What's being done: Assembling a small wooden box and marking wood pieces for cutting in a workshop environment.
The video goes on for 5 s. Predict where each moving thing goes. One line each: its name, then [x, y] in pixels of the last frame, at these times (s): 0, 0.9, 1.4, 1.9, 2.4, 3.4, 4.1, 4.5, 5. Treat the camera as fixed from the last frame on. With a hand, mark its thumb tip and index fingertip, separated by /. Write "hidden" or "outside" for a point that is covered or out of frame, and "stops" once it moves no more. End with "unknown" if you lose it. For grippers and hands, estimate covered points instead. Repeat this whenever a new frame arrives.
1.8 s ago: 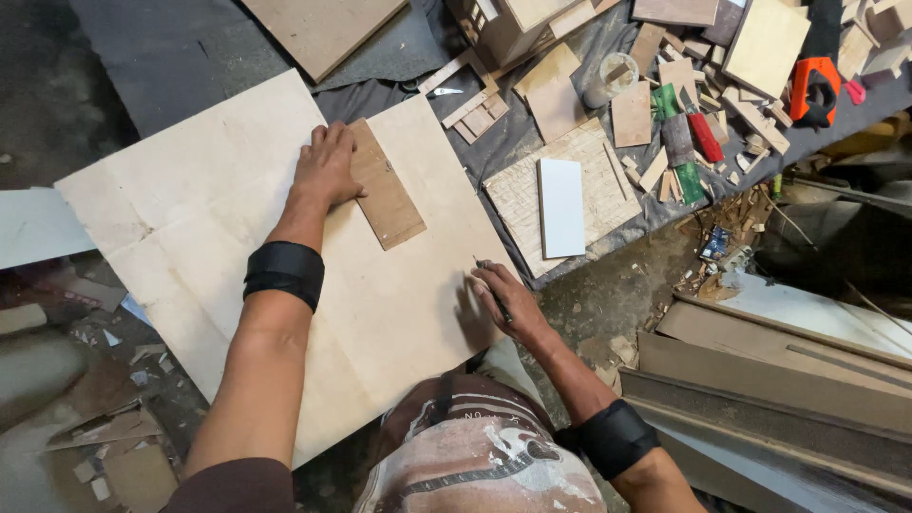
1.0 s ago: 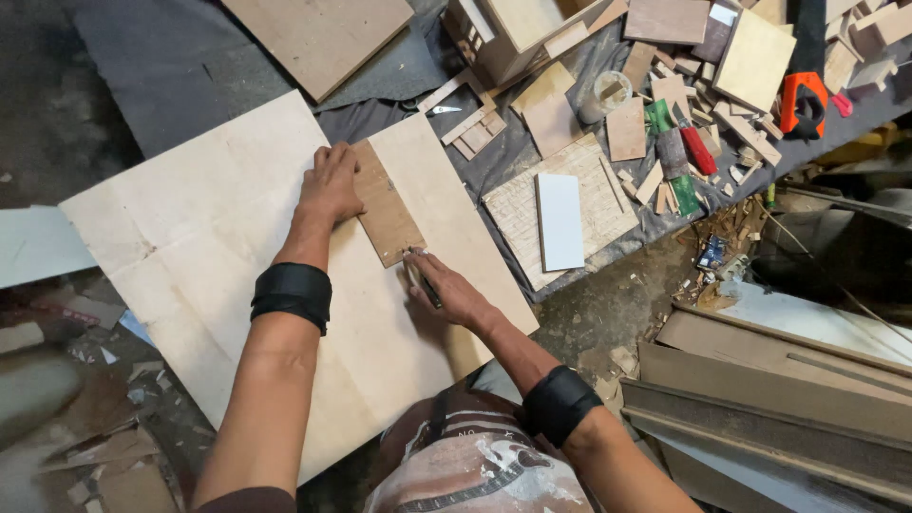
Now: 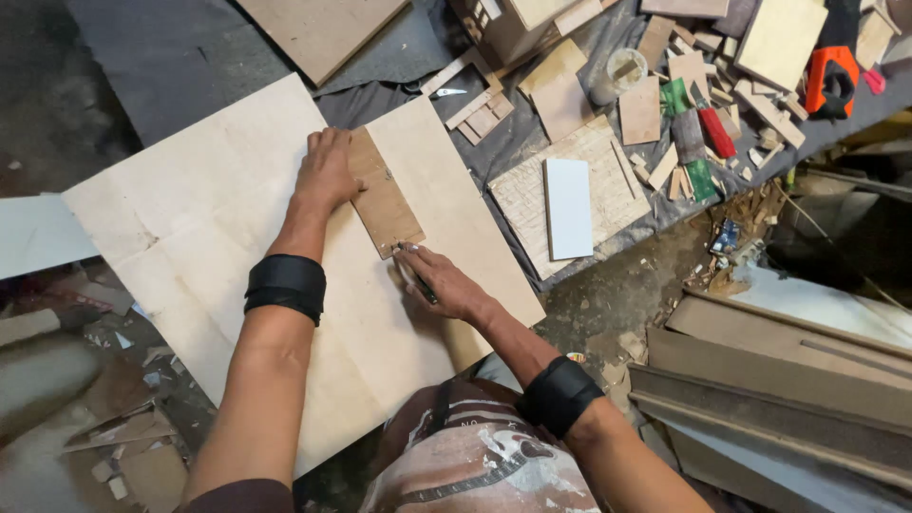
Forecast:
black pencil: [419, 279] [421, 280] [417, 282] [446, 269] [451, 257] stops
right hand: [409, 288]/[397, 252] [413, 290]/[399, 253] [409, 291]/[395, 255] [430, 264]/[422, 247] [438, 251]/[437, 245] [433, 251]/[433, 245] stops

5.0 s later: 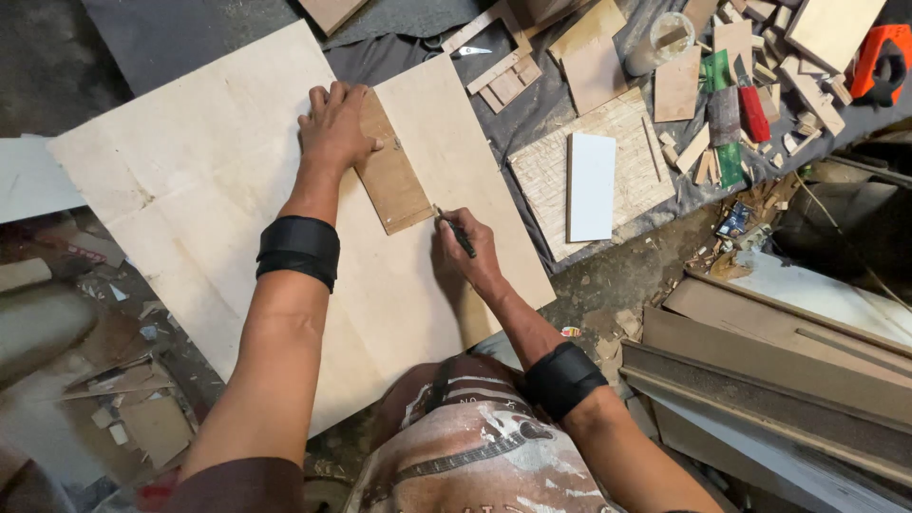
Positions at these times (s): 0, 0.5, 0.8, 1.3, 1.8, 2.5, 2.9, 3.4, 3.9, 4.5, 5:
brown rectangular wood panel: [388, 164] [386, 160] [367, 177] [362, 243] [445, 222] [539, 166] [535, 142] [521, 130] [577, 104] [618, 10] outside
black pencil: [457, 234] [519, 207] [576, 243] [639, 299] [644, 231] [599, 207] [587, 214] [595, 206] [636, 210] stops
white rectangular board: [591, 188] [591, 188] [591, 188] [591, 188] [591, 188] [567, 209] [585, 213] stops
left hand: [382, 151]/[362, 87] [377, 148]/[360, 85] [360, 164]/[341, 97] [346, 214]/[318, 168] [388, 214]/[380, 193] [486, 202]/[466, 176] [484, 190]/[463, 162] [487, 191]/[461, 170] [533, 162]/[509, 141] [552, 105]/[544, 91] [550, 57]/[538, 43]
right hand: [441, 223]/[443, 219] [508, 190]/[506, 186] [567, 223]/[568, 217] [624, 276]/[627, 263] [617, 215]/[619, 190] [600, 210]/[572, 194] [592, 224]/[570, 209] [588, 208]/[575, 197] [709, 101]/[688, 93] outside outside

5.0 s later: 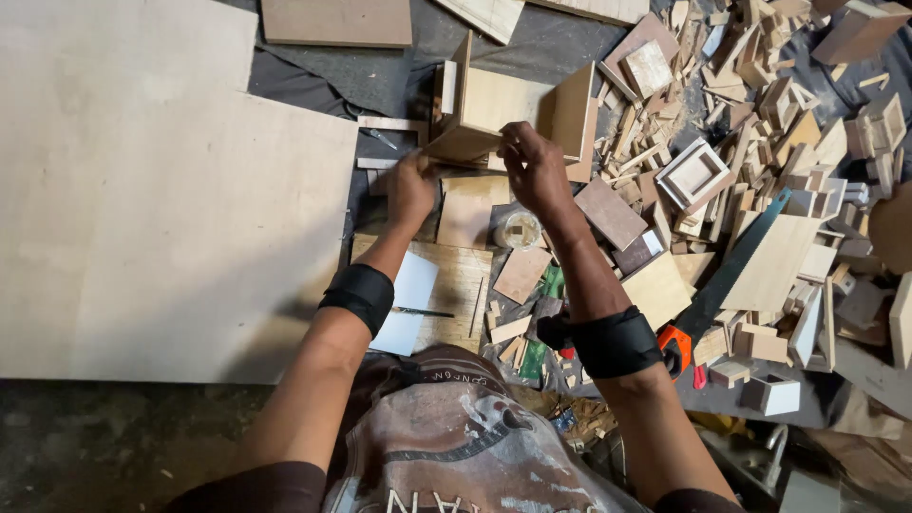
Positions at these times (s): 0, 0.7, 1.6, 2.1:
left hand: [436, 166]/[432, 151] [432, 164]/[432, 150] [413, 172]/[413, 163] [409, 162]/[413, 153]

